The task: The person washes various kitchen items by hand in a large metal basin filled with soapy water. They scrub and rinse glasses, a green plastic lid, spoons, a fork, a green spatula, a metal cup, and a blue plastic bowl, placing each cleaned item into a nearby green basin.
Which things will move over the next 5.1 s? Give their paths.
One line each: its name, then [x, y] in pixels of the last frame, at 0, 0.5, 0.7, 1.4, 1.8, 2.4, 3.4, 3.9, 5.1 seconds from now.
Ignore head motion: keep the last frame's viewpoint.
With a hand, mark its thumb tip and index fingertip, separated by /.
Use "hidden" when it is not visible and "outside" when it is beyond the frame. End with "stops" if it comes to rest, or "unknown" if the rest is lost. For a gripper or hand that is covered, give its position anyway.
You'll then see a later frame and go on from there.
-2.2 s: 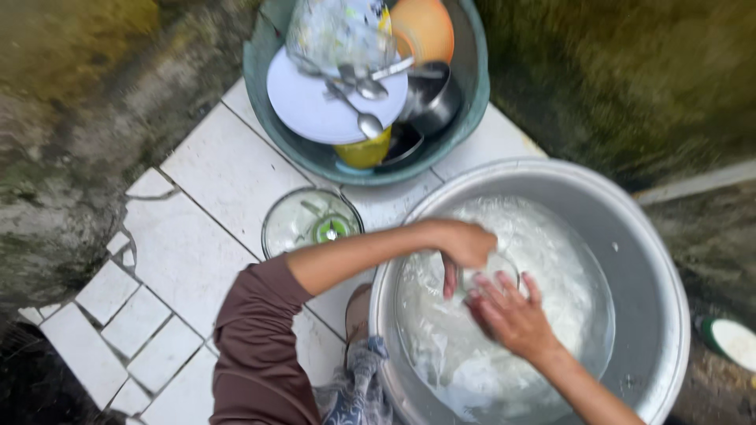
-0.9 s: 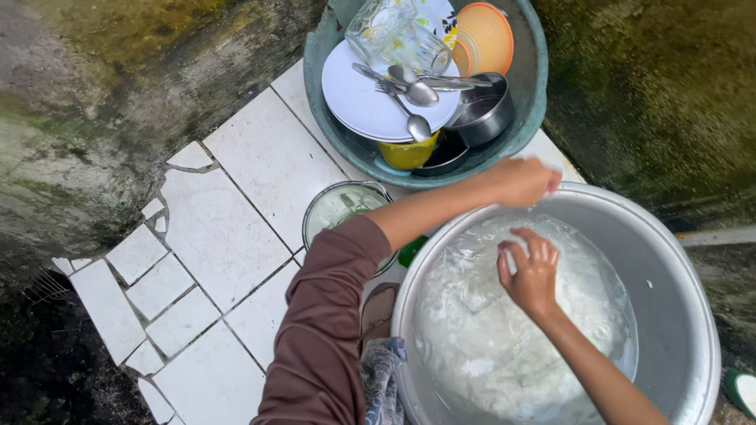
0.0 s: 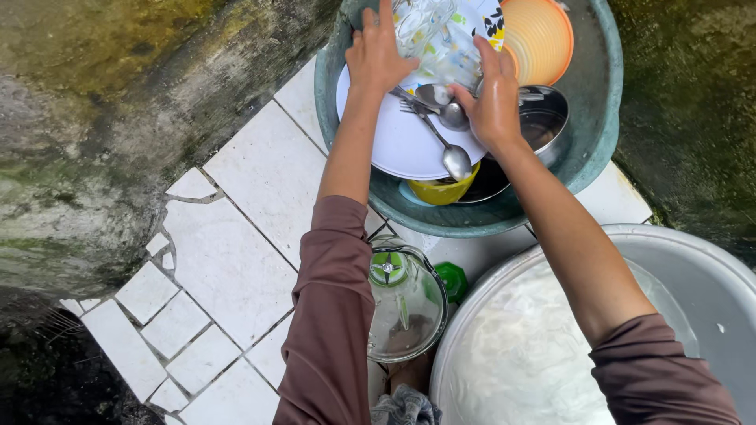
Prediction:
clear glass mug with handle: [419, 24] [464, 26] [612, 102] [594, 314] [579, 291] [561, 284] [574, 291] [580, 294] [557, 297]
clear drinking glass: [461, 61] [542, 79] [665, 191] [660, 386] [661, 381] [604, 348] [605, 346] [622, 330] [642, 383]
clear square plastic lid: hidden hidden [715, 184] hidden hidden hidden outside stops
left hand: [413, 65]/outside [483, 47]/[451, 18] [601, 142]/[592, 63] [565, 341]/[602, 293] [555, 322]/[590, 285] [533, 312]/[553, 311] [530, 321]/[591, 308] [533, 323]/[595, 317] [530, 323]/[534, 322]
right hand: [451, 92]/[476, 38] [527, 112]/[578, 66] [644, 218]/[712, 180] [649, 408]/[682, 387] [651, 397]/[687, 387] [602, 360]/[601, 348] [598, 363]/[603, 333] [601, 331]/[624, 314] [670, 366]/[662, 381]

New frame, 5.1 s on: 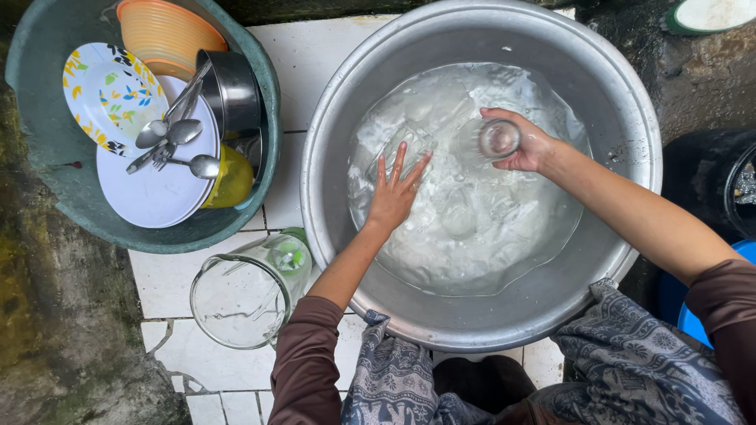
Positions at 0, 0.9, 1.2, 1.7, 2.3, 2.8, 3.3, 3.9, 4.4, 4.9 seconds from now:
clear glass mug with handle: [404, 151] [403, 160] [407, 155] [406, 157] [418, 166] [422, 168] [421, 165] [424, 174] [423, 175] [417, 174]
clear drinking glass: [496, 139] [481, 133] [482, 116] [480, 109] [523, 120] [477, 158] [490, 160] [499, 149] [497, 139] [516, 174]
left hand: [403, 191]/[408, 187] [420, 205]/[429, 196] [406, 187]/[427, 165] [418, 188]/[379, 143] [419, 201]/[402, 147] [415, 206]/[408, 150] [420, 199]/[398, 148] [418, 205]/[407, 152] stops
right hand: [488, 109]/[493, 126] [483, 149]/[455, 135] [480, 135]/[462, 112] [507, 97]/[491, 100] [515, 91]/[511, 114] [480, 149]/[473, 151] [505, 183]/[489, 169] [491, 170]/[484, 151] [528, 124]/[514, 139] [509, 144]/[490, 158]

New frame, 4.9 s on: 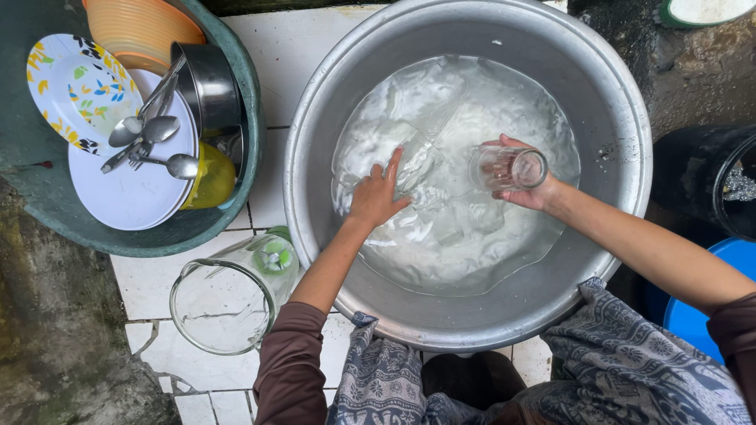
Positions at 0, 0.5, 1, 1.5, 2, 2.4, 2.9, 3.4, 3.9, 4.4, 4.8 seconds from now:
clear glass mug with handle: [411, 168] [416, 158] hidden hidden hidden hidden hidden [395, 167] stops
clear drinking glass: [512, 168] [506, 184] [501, 109] [732, 113] outside [722, 409] [722, 420] hidden hidden hidden hidden
clear drinking glass: [444, 222] hidden hidden hidden hidden hidden hidden hidden [417, 231] [438, 260] [432, 274]
clear drinking glass: [484, 215] hidden hidden hidden hidden hidden hidden hidden [474, 204] [488, 229] [484, 247]
left hand: [410, 203]/[397, 148] [411, 193]/[399, 138] [521, 141]/[504, 71] [734, 149]/[712, 51] [584, 206]/[619, 167] [579, 225]/[624, 187] [483, 213]/[497, 175] [508, 260]/[494, 199] [453, 213]/[422, 198] [454, 258]/[461, 258] [452, 258]/[453, 269]
right hand: [504, 136]/[484, 151] [531, 179]/[507, 167] [518, 159]/[531, 81] [665, 192]/[739, 113] outside [702, 384]/[686, 402] outside outside [462, 219]/[455, 185] [489, 238]/[483, 235] [478, 258]/[466, 259]

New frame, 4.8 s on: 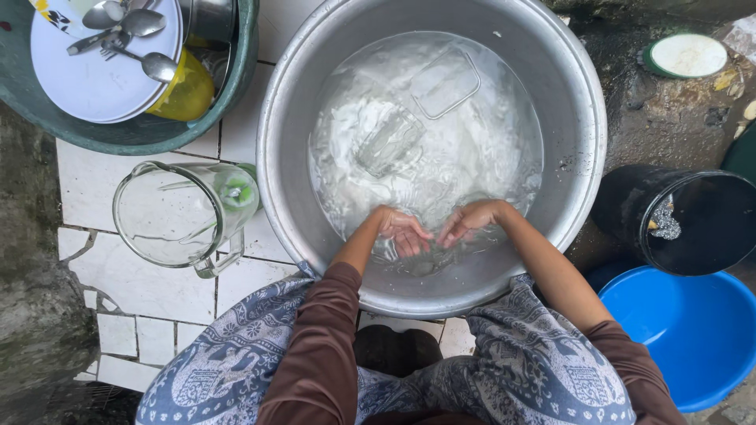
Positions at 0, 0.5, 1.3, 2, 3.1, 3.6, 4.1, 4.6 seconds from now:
clear drinking glass: [408, 246] [415, 202] [425, 194] [429, 193] [497, 179] [729, 305] [622, 411] hidden
clear drinking glass: [458, 234] [472, 169] [471, 159] [503, 190] [542, 223] [685, 351] outside outside
left hand: [428, 236]/[425, 247] [420, 187]/[424, 190] [452, 189]/[456, 189] [420, 159]/[427, 183] [492, 153]/[511, 153] [702, 246]/[689, 247] [588, 154]/[581, 152] [455, 106]/[455, 93]
right hand: [451, 239]/[440, 239] [452, 179]/[467, 182] [481, 155]/[473, 154] [508, 153]/[469, 157] [532, 180]/[517, 192] [740, 335]/[711, 318] outside [646, 424]/[628, 409]

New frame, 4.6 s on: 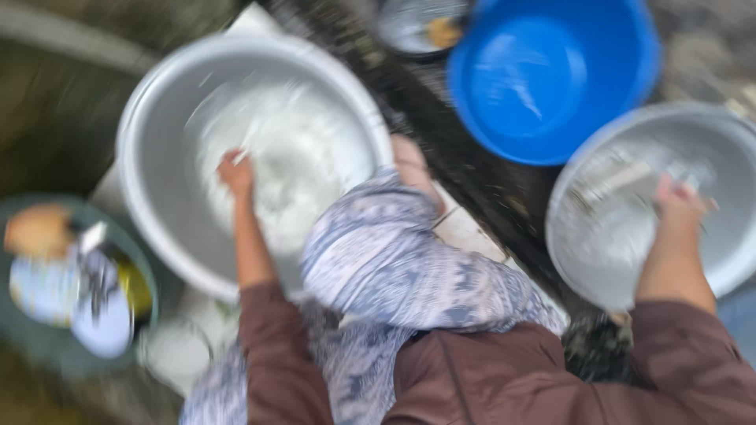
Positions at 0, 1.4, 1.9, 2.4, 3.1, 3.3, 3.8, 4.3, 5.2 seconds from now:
clear glass mug with handle: hidden [287, 200] [302, 224] [308, 206] [293, 199] [290, 196] [291, 196] [306, 184] [313, 134]
clear square plastic lid: [213, 161] [213, 161] [213, 161] [213, 161] [213, 161] [213, 161] [213, 161] [221, 147] [242, 108]
left hand: [246, 150]/[239, 144] [259, 214]/[282, 198] [274, 218]/[294, 213] [265, 220]/[271, 219] [247, 208]/[274, 212] [222, 206]/[263, 203] [225, 193]/[260, 188] [250, 165]/[213, 142] [251, 113]/[251, 99]
right hand: [666, 156]/[647, 159] [334, 129]/[334, 121] [284, 221]/[288, 218] [317, 214]/[306, 218] [277, 215]/[274, 211] [280, 185]/[288, 191] [277, 176]/[277, 190] [286, 158]/[281, 174] [349, 111]/[344, 113]

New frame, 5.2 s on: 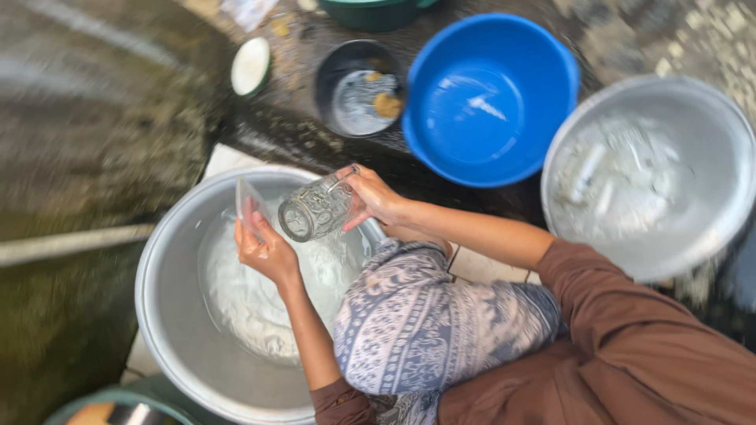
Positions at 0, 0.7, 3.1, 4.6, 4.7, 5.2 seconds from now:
clear glass mug with handle: [319, 207] [573, 196] hidden hidden hidden hidden
clear square plastic lid: [250, 210] [360, 181] hidden hidden hidden hidden
blue plastic basin: [491, 100] [491, 100] [491, 100] [507, 46] [493, 46] [458, 88]
left hand: [260, 212]/[255, 199] [368, 187]/[365, 183] [331, 194]/[327, 180] [327, 235]/[327, 226] [327, 239]/[326, 231] [335, 257]/[333, 252]
right hand: [344, 174]/[340, 178] [606, 207]/[594, 209] unknown

